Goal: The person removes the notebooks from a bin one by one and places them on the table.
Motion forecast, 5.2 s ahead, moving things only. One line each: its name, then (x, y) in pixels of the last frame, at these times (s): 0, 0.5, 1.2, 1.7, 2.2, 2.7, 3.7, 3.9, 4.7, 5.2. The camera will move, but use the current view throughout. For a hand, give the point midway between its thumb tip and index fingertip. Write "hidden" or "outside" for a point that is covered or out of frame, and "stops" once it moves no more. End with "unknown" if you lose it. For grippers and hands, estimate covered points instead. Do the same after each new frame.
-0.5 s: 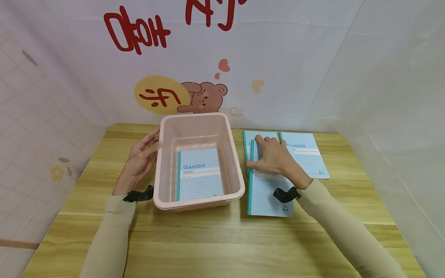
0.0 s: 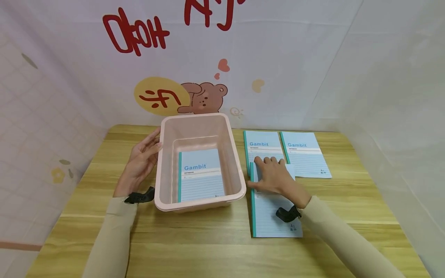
light blue Gambit notebook: (275, 200) (277, 212) (276, 216) stops
right hand: (253, 176) (254, 187) (255, 175) (260, 151) (253, 134) (236, 127) (193, 126) (186, 128) (176, 147) (177, 155)

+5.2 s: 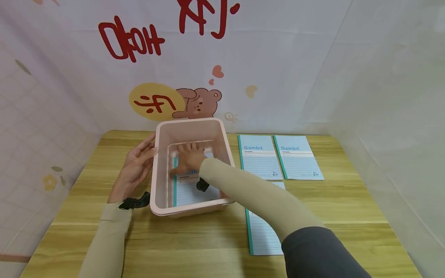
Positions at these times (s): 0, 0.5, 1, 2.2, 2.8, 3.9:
light blue Gambit notebook: (195, 181) (195, 181) (197, 179) (195, 170) (193, 166) (200, 142)
right hand: (172, 159) (174, 162) (174, 161) (165, 148) (161, 142) (166, 110)

